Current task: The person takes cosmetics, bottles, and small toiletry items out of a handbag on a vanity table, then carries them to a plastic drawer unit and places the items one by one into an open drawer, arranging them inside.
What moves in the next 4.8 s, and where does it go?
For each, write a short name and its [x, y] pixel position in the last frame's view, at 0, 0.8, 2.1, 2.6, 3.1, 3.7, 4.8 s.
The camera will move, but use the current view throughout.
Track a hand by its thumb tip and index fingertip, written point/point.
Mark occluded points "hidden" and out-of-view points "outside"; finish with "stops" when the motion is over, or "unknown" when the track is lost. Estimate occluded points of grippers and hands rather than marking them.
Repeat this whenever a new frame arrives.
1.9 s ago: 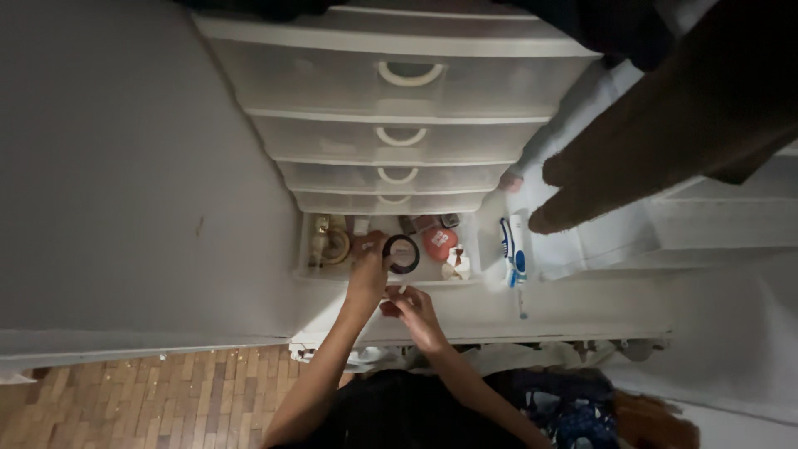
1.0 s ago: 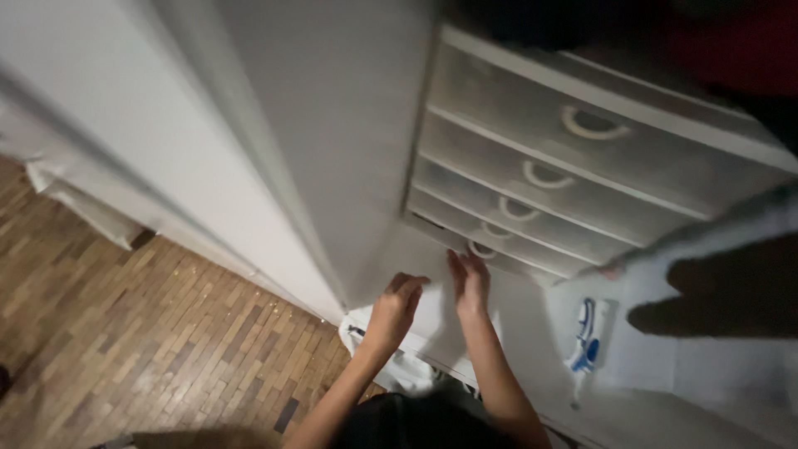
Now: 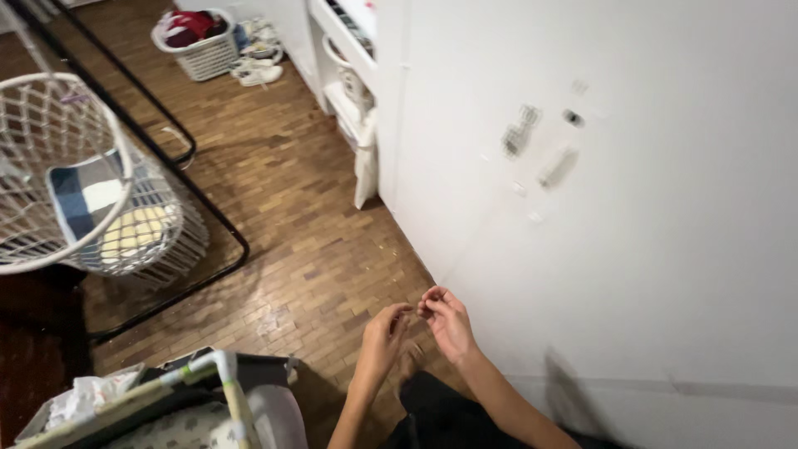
white wooden vanity drawer: hidden [345, 37] [345, 37] [342, 36] [342, 32] [330, 52] [326, 45]
small pale gray item: hidden hidden [415, 14] [336, 40] [338, 36] [305, 66] [355, 44]
left hand: [407, 315]/[407, 304] [299, 94]/[302, 91] [346, 15]/[352, 18] [333, 25]/[343, 24] [339, 19]/[343, 22] [304, 47]/[309, 50] [306, 51]/[306, 64]
right hand: [430, 301]/[431, 292] [321, 84]/[320, 81] [399, 24]/[414, 11] [331, 35]/[352, 37] [331, 34]/[350, 29] [296, 63]/[315, 65] [299, 57]/[302, 62]

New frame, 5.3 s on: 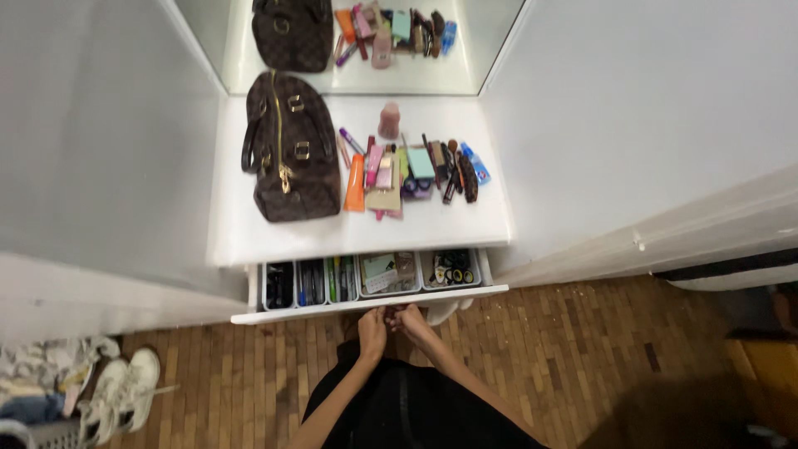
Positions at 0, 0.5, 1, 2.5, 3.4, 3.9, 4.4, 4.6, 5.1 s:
white wooden vanity drawer: [372, 282] [368, 272] [366, 274] hidden [391, 252] [391, 252] hidden hidden hidden
dark lip gloss tube with black cap: [450, 190] [450, 190] [450, 190] [456, 200] [518, 415] [555, 396] [627, 360] [674, 361] outside
left hand: [385, 295]/[387, 309] [389, 271]/[387, 286] [382, 266]/[392, 275] [441, 263]/[440, 274] [493, 386]/[497, 395] [520, 371]/[525, 377] [597, 342]/[601, 347] [650, 352]/[652, 354] [786, 358]/[783, 354]
right hand: [386, 311]/[376, 302] [398, 277]/[391, 274] [400, 257]/[401, 266] [449, 209]/[456, 216] [500, 420]/[489, 418] [538, 403]/[529, 401] [610, 373]/[604, 372] [659, 376]/[651, 374] [794, 369]/[781, 365]

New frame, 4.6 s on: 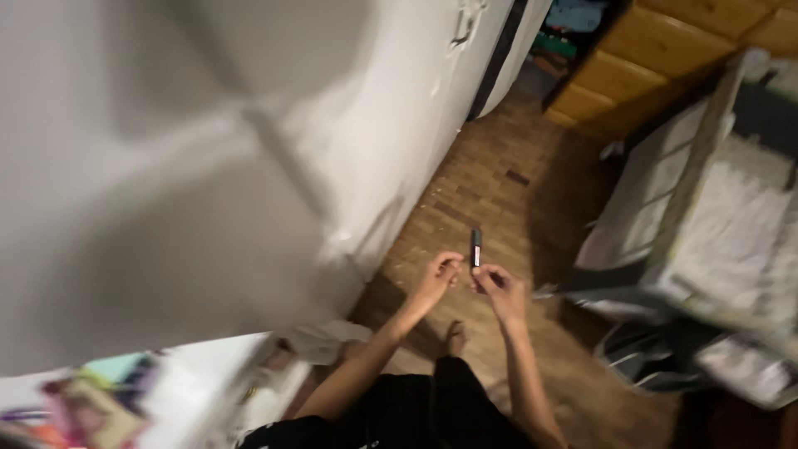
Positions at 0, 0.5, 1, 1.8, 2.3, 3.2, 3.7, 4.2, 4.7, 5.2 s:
dark lip gloss tube with black cap: [476, 251] [538, 150] [592, 41] outside outside outside outside hidden hidden hidden
left hand: [459, 260]/[464, 255] [535, 162]/[534, 157] [592, 54]/[583, 53] outside outside outside outside outside [579, 32]/[569, 37] [539, 193]/[529, 195]
right hand: [479, 271]/[477, 271] [545, 165]/[539, 167] [599, 55]/[592, 59] outside outside outside outside outside [548, 40]/[542, 35] [495, 196]/[491, 197]

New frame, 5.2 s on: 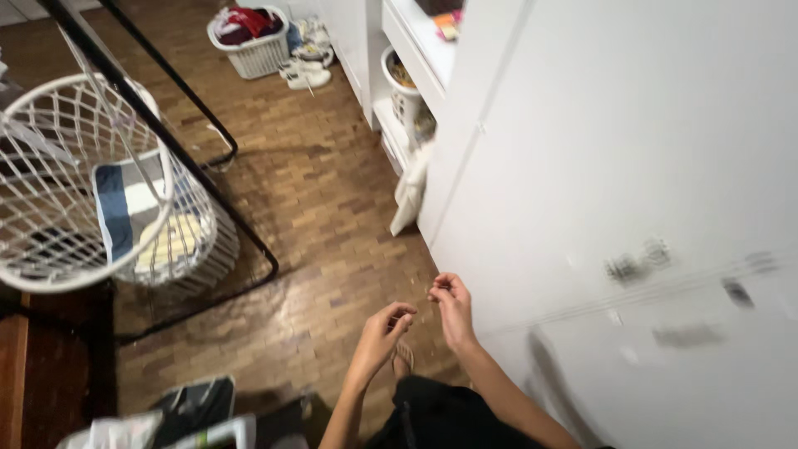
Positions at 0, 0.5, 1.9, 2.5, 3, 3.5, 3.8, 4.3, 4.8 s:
beige spouted sachet: hidden hidden [457, 58] [464, 46] [427, 98] [430, 201] [480, 283] outside outside
left hand: [409, 317]/[413, 312] [358, 154]/[362, 152] [431, 35]/[436, 40] [429, 47]/[433, 54] [418, 88]/[425, 93] [421, 191]/[434, 193] [470, 273]/[488, 276] outside outside
right hand: [434, 288]/[436, 281] [379, 140]/[379, 135] [457, 61]/[469, 63] [460, 53]/[466, 54] [419, 120]/[426, 122] [425, 212]/[436, 219] [473, 296]/[483, 302] outside outside

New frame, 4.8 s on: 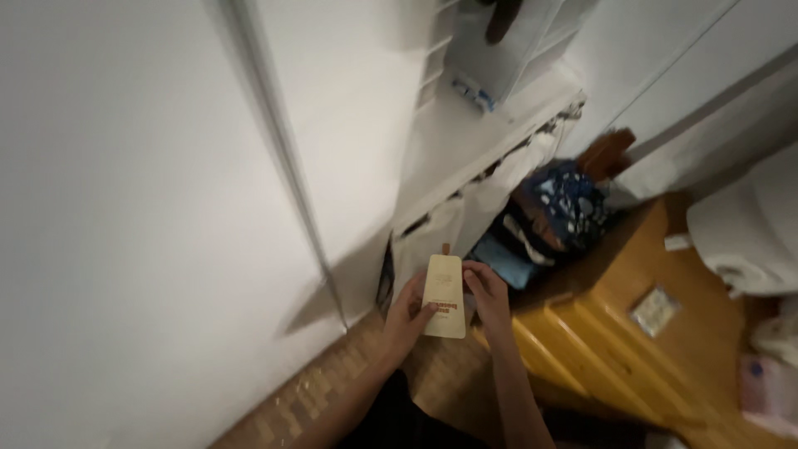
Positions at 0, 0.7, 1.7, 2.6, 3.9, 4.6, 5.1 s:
translucent plastic drawer with compacts: hidden [378, 133] [407, 150] [383, 134] hidden hidden hidden
beige spouted sachet: [444, 296] [422, 169] [388, 162] hidden hidden hidden hidden
left hand: [436, 303]/[425, 269] [418, 184]/[413, 172] [381, 177]/[379, 165] [399, 169]/[393, 157] outside outside outside
right hand: [469, 271]/[461, 267] [414, 149]/[403, 146] [424, 171]/[419, 174] [384, 149]/[378, 145] outside outside outside

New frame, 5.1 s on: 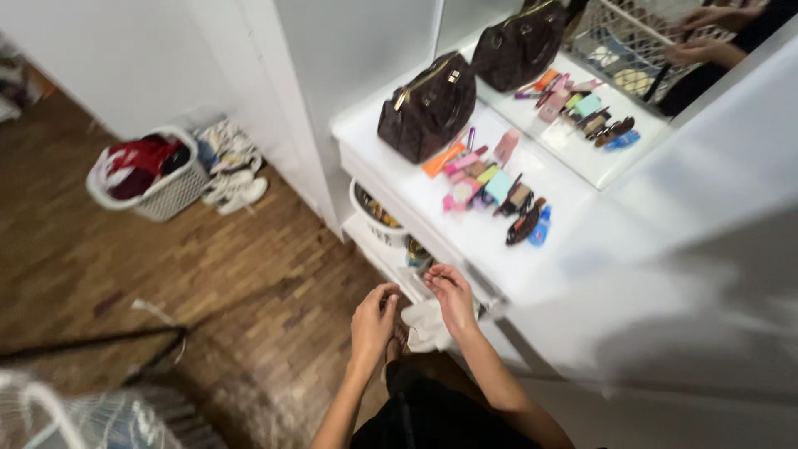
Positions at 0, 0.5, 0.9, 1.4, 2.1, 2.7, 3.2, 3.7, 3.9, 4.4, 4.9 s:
pink spouted sachet: [460, 195] [460, 195] [460, 195] [445, 216] [507, 418] outside outside outside outside outside outside
left hand: [394, 296]/[395, 286] [406, 199]/[411, 196] [421, 180]/[427, 179] [441, 178]/[454, 160] [495, 414]/[502, 399] outside outside outside outside outside outside
right hand: [435, 275]/[433, 266] [460, 217]/[477, 211] [465, 215]/[487, 217] [464, 226]/[474, 224] outside outside outside outside outside outside outside

